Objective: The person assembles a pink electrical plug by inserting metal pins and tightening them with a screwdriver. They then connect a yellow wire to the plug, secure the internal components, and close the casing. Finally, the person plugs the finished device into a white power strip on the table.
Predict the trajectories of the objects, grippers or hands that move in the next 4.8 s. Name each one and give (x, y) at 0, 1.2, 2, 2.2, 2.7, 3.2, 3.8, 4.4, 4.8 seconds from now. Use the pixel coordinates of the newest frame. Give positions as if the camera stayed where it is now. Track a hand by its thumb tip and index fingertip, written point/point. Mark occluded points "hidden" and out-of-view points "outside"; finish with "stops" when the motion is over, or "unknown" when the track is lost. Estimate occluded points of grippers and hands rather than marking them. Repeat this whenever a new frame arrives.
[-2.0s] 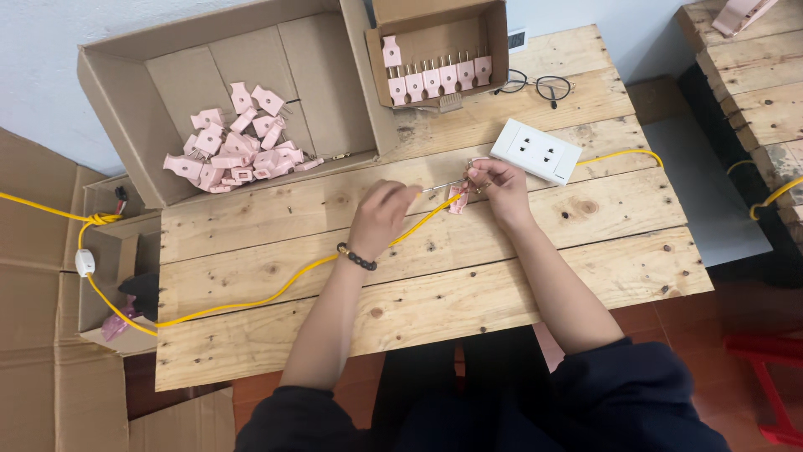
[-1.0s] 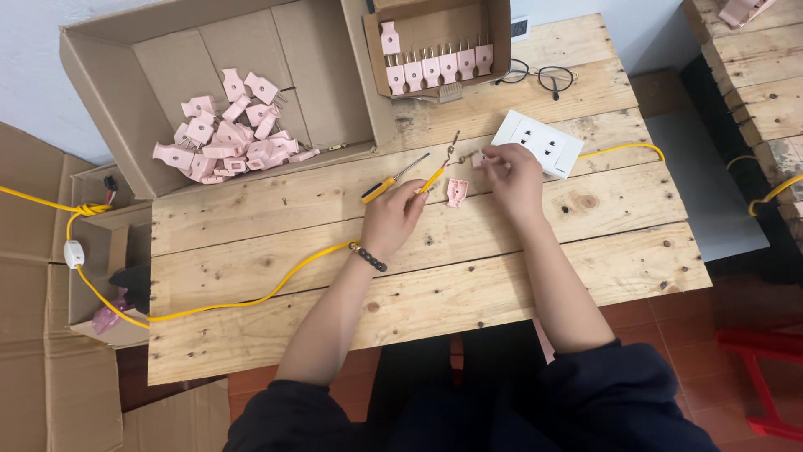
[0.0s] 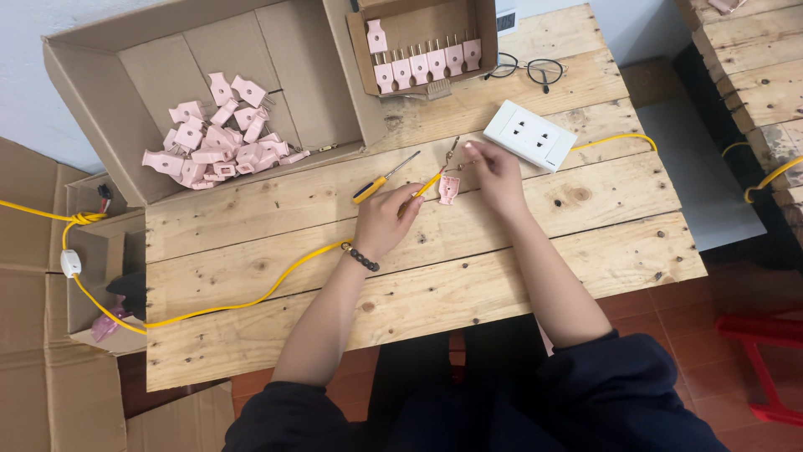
pink plug casing base: (473, 156) (470, 153) (452, 161) (450, 163) (448, 170) (424, 205) (423, 210) (424, 207) (440, 176)
yellow cable with metal pins: (291, 269) (291, 274) (293, 274) (293, 277) (289, 280) (289, 310) (290, 310) (287, 311) (289, 285)
left hand: (421, 197)/(424, 186) (418, 196)/(426, 175) (423, 203)/(436, 183) (424, 206)/(435, 184) (437, 212)/(436, 195) (423, 195)/(429, 174) (414, 188)/(422, 188) (420, 185)/(425, 175) (436, 198)/(442, 191)
right hand: (463, 141)/(460, 138) (469, 144)/(463, 133) (448, 172)/(441, 142) (446, 168)/(438, 147) (452, 161)/(435, 160) (415, 203)/(410, 211) (412, 207)/(410, 221) (412, 197)/(413, 215) (442, 164)/(424, 166)

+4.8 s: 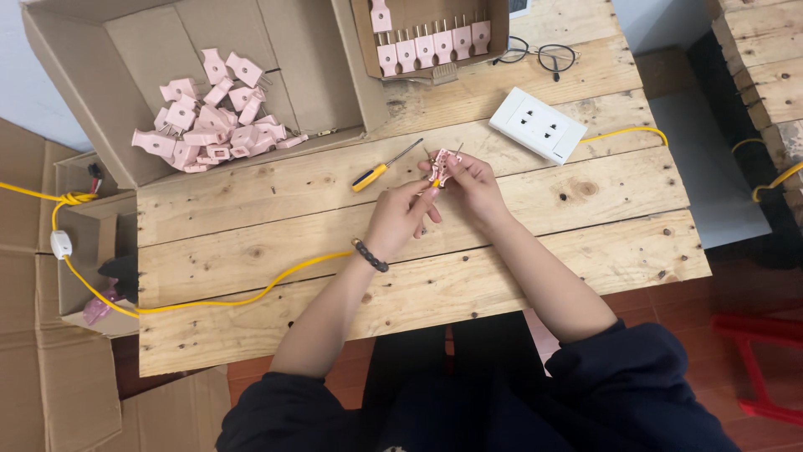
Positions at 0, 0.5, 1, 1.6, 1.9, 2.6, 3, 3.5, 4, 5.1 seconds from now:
pink plug casing base: (443, 166) (443, 170) (432, 193) (426, 216) (426, 218) (428, 198) (438, 174) (437, 172) (428, 193) (407, 226)
yellow cable with metal pins: (284, 274) (285, 277) (281, 299) (279, 302) (277, 303) (279, 301) (282, 288) (281, 289) (275, 273) (287, 271)
left hand: (437, 188)/(444, 181) (435, 191)/(441, 181) (418, 181)/(429, 173) (416, 194)/(422, 196) (415, 191)/(421, 195) (411, 167)/(421, 161) (445, 193)/(441, 190) (434, 186)/(437, 193) (423, 201)/(440, 163) (444, 192)/(436, 165)
right hand: (445, 153)/(426, 155) (445, 154)/(424, 155) (427, 178)/(417, 190) (421, 200)/(410, 216) (422, 202)/(412, 222) (418, 196)/(409, 198) (432, 166)/(420, 162) (437, 160)/(424, 156) (414, 196)/(411, 194) (397, 234)/(390, 233)

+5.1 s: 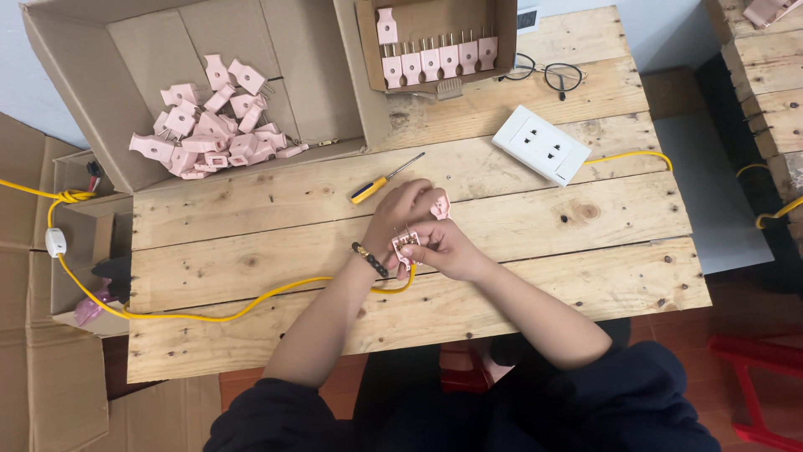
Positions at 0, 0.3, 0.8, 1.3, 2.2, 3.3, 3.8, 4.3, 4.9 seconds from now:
pink plug casing base: (406, 247) (425, 208) (445, 191) (441, 193) (442, 192) (437, 197) (435, 197) (406, 194) (409, 196)
pink plug casing cover: (440, 207) (396, 165) (412, 193) (412, 190) (414, 191) (432, 193) (434, 195) (406, 194) (408, 197)
yellow cable with metal pins: (282, 289) (276, 291) (272, 287) (267, 292) (270, 294) (275, 296) (276, 295) (274, 305) (269, 309)
left hand: (446, 212)/(438, 184) (406, 173)/(386, 156) (428, 209)/(414, 163) (420, 200)/(417, 166) (424, 202)/(412, 180) (427, 211)/(439, 190) (421, 197)/(419, 165) (403, 170)/(404, 161) (412, 172)/(413, 165)
right hand: (396, 255)/(388, 253) (418, 204)/(411, 207) (441, 175)/(432, 189) (434, 178)/(426, 190) (437, 177)/(429, 189) (433, 201)/(421, 181) (421, 199)/(419, 185) (427, 185)/(430, 166) (449, 173)/(450, 170)

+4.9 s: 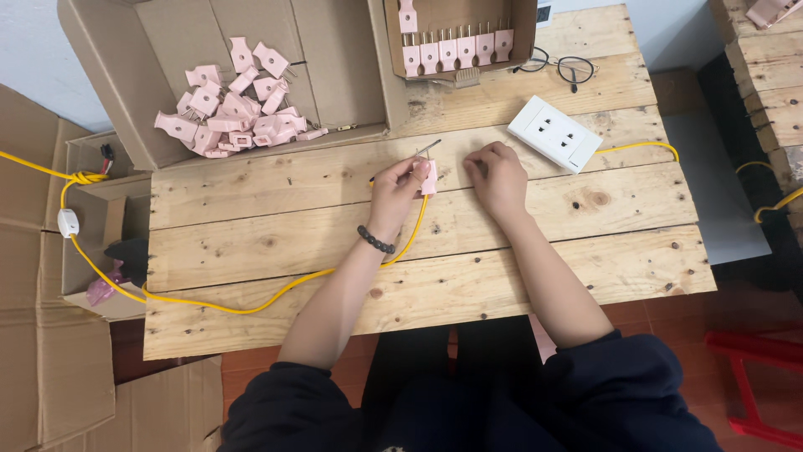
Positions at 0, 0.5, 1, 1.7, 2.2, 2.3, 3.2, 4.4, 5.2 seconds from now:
yellow-handled screwdriver: (424, 151) (424, 151) (424, 151) (424, 151) (424, 151) (424, 151) (424, 151) (428, 150) (427, 175)
pink plug casing base: (427, 178) (440, 187) (437, 185) (418, 219) (423, 208) (426, 204) (437, 178) (444, 174) (475, 147)
pink plug casing cover: (429, 177) (442, 186) (440, 182) (418, 215) (422, 206) (425, 201) (437, 174) (443, 172) (474, 144)
yellow cable with metal pins: (289, 286) (290, 286) (291, 285) (291, 284) (290, 283) (293, 282) (293, 276) (292, 277) (299, 257)
left hand: (431, 155)/(430, 149) (445, 165)/(448, 157) (441, 164)/(441, 155) (452, 185)/(451, 161) (444, 185)/(435, 178) (435, 167)/(433, 166) (448, 177)/(426, 149) (426, 171)/(428, 147) (431, 177)/(428, 168)
right hand: (464, 159)/(465, 156) (446, 175)/(440, 176) (441, 186)/(433, 180) (412, 226)/(411, 219) (422, 217)/(418, 213) (423, 213)/(418, 208) (430, 184)/(431, 164) (434, 176)/(433, 159) (466, 149)/(469, 138)

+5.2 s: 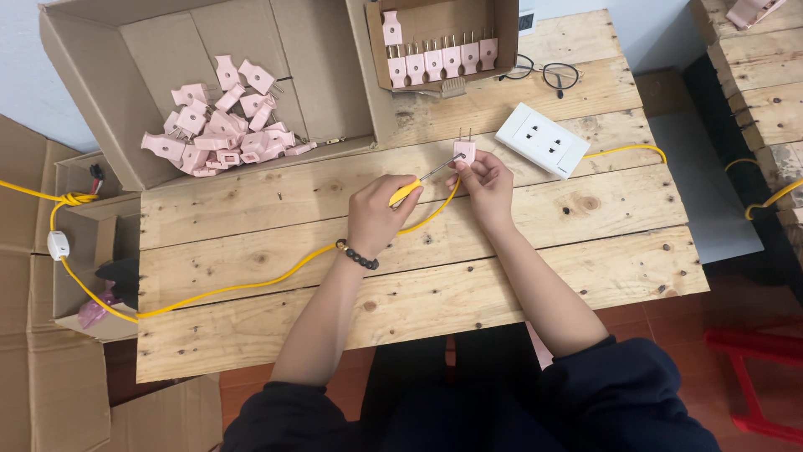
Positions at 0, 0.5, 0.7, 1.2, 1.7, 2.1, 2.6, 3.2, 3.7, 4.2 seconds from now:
left hand: (421, 186)/(417, 177) (418, 189)/(416, 183) (424, 192)/(413, 187) (400, 175)/(395, 174) (407, 181)/(404, 166) (407, 182)/(409, 174) (405, 184)/(413, 180) (398, 177)/(392, 156) (408, 182)/(411, 162) (409, 188)/(423, 178)
right hand: (455, 157)/(458, 146) (451, 160)/(457, 154) stops

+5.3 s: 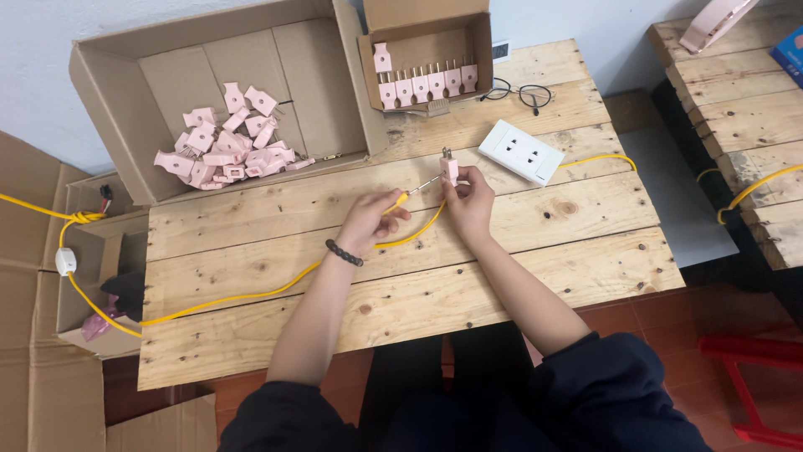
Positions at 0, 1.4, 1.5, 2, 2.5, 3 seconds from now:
yellow-handled screwdriver: (405, 196) (372, 182) stops
pink plug casing base: (452, 171) (468, 172) (469, 175) (450, 207) (435, 209) (408, 196)
pink plug casing cover: (448, 169) (467, 170) (468, 173) (450, 204) (435, 207) (407, 194)
yellow cable with metal pins: (292, 281) (294, 280) (286, 270) (299, 308) (297, 308) (283, 290)
white power strip: (521, 153) (521, 153) (521, 153) (521, 153) (514, 151) (432, 211)
left hand: (402, 188)/(409, 191) (459, 250)/(471, 231) (451, 234)/(453, 195) (451, 225)/(458, 210) (444, 216)/(440, 196) (419, 197)/(412, 184)
right hand: (441, 173)/(448, 166) (465, 154)/(459, 132) (469, 155)/(457, 150) (438, 170)/(437, 213) (488, 167)/(531, 125) (415, 244)/(418, 184)

